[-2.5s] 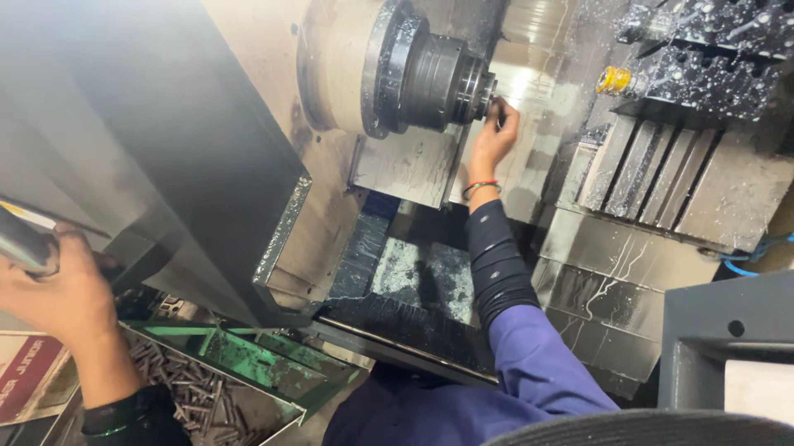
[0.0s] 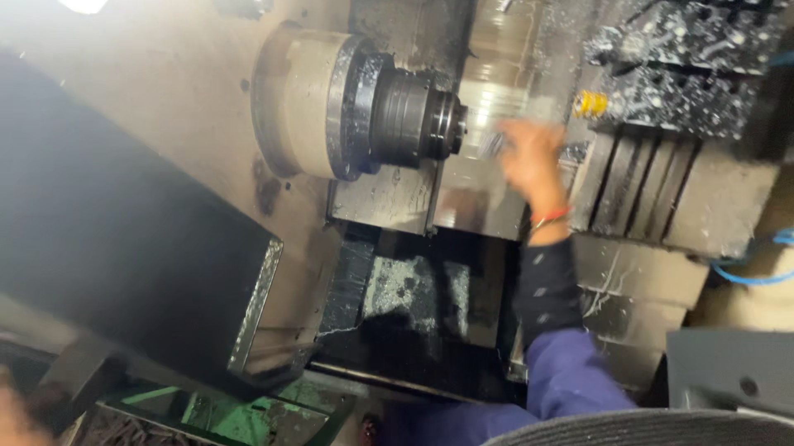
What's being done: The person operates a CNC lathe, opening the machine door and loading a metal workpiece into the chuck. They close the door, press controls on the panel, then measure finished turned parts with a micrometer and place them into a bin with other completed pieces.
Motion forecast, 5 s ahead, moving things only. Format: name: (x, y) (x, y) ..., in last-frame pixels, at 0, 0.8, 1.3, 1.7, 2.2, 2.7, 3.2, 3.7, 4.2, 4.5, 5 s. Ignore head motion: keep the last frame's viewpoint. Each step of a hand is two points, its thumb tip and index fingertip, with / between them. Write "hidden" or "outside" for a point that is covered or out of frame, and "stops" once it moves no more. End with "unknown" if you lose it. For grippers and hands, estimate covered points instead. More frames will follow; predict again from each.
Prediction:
dark sliding lathe door with window: (112, 248) (222, 269) (363, 287) (473, 326) (457, 356) (243, 420) stops
turned steel pin: (495, 145) outside outside outside outside outside outside outside outside outside hidden
left hand: (25, 367)/(39, 370) (153, 342)/(136, 343) outside outside outside outside outside outside outside outside outside
right hand: (497, 156)/(502, 129) outside outside outside outside outside outside outside outside outside outside

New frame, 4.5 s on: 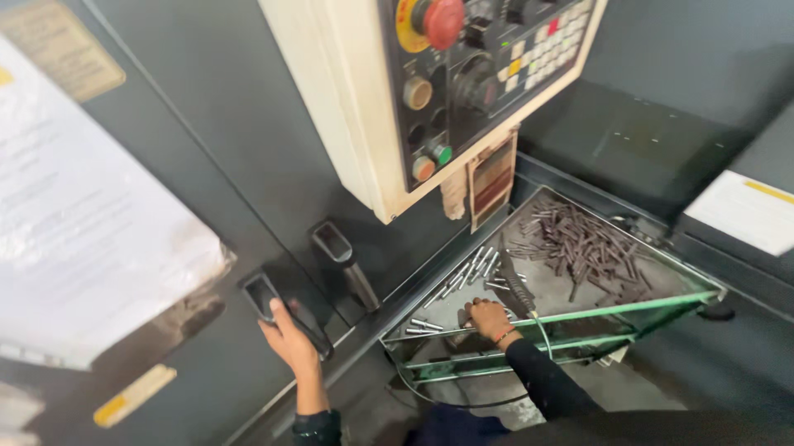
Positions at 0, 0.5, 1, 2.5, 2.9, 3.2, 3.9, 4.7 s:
grey sliding lathe door with paper sheet: (130, 242) (148, 228) (122, 271) outside outside outside outside outside
turned steel pin: hidden (468, 304) (503, 427) (309, 327) (317, 328) (284, 324) (250, 313) (106, 284)
turned steel pin: hidden hidden hidden (79, 286) (105, 290) (123, 293) (92, 354) outside
left hand: (278, 304)/(278, 304) (284, 298)/(293, 301) (290, 290)/(297, 298) (124, 330)/(90, 318) (128, 279)/(117, 267) (140, 285)/(137, 289) (106, 351)/(104, 359) outside
right hand: (465, 319)/(467, 308) (466, 306)/(474, 299) (499, 428)/(499, 412) (330, 331)/(325, 312) (334, 333)/(331, 318) (300, 328)/(298, 316) (262, 316)/(261, 309) (102, 289)/(103, 286)

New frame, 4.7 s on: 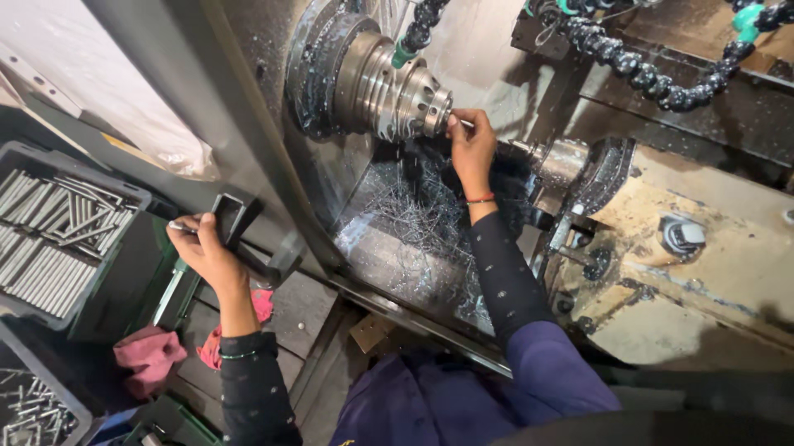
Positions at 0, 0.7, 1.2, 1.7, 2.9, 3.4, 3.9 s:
grey sliding lathe door with paper sheet: (136, 124) (137, 121) (142, 126) (294, 158) (490, 232) (429, 250) (429, 250)
turned steel pin: (182, 228) (183, 226) (194, 224) (278, 253) (473, 325) outside outside
left hand: (207, 217)/(196, 226) (208, 222)/(197, 229) (219, 218)/(211, 220) (313, 236)/(297, 239) (482, 327)/(479, 325) (525, 426)/(540, 437) (556, 431)/outside
right hand: (453, 119)/(455, 116) (454, 125)/(452, 121) (464, 149)/(463, 133) outside outside outside outside

